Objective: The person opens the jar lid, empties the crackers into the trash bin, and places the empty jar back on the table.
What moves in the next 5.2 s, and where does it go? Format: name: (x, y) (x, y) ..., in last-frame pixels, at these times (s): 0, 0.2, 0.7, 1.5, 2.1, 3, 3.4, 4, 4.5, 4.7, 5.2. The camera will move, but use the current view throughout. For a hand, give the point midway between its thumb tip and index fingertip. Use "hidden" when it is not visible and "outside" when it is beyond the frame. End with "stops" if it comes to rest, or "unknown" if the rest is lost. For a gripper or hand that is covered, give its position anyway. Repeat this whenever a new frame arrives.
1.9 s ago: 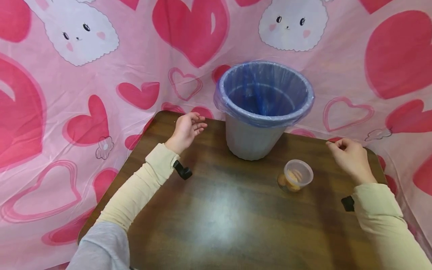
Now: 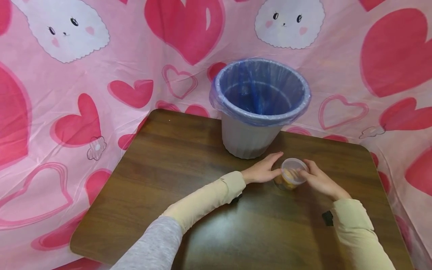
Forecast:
clear plastic cracker jar: (291, 175) (291, 175) (291, 175) (291, 176) (289, 175) (274, 175) (265, 175) (256, 176) (246, 179) (243, 180) (237, 185)
round translucent jar lid: (294, 171) (294, 171) (294, 171) (293, 171) (291, 171) (276, 171) (267, 171) (257, 172) (247, 174) (244, 176) (239, 181)
right hand: (303, 165) (301, 167) (301, 168) (299, 167) (296, 167) (281, 166) (273, 167) (262, 168) (251, 170) (248, 171) (243, 176)

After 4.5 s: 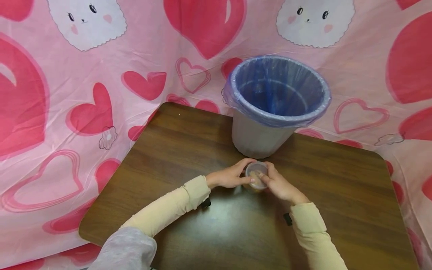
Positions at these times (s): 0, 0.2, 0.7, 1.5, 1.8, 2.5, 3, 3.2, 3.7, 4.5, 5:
clear plastic cracker jar: (256, 179) (253, 180) (247, 185) (247, 186) (247, 186) (248, 186) (248, 186) stops
round translucent jar lid: (257, 175) (254, 176) (248, 181) (248, 182) (249, 182) stops
left hand: (256, 171) (252, 173) (246, 177) (245, 179) (245, 179) (247, 181) (252, 183) (253, 184) (258, 185) stops
right hand: (262, 171) (258, 172) (253, 176) (252, 177) (258, 177) (254, 189) (251, 188) stops

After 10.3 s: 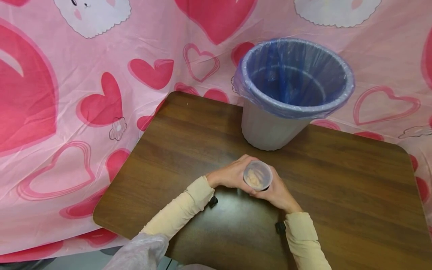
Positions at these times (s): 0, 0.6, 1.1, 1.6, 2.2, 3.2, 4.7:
left hand: (259, 179) (256, 179) (249, 178) (251, 174) (260, 177) (256, 178) (260, 176)

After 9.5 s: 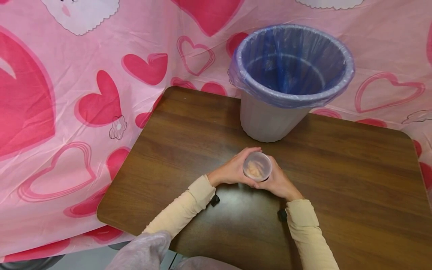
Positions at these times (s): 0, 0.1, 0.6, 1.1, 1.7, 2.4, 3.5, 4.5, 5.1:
left hand: (260, 168) (260, 168) (256, 167) (254, 166) (255, 168) (251, 168) (257, 168) (254, 169) (250, 166)

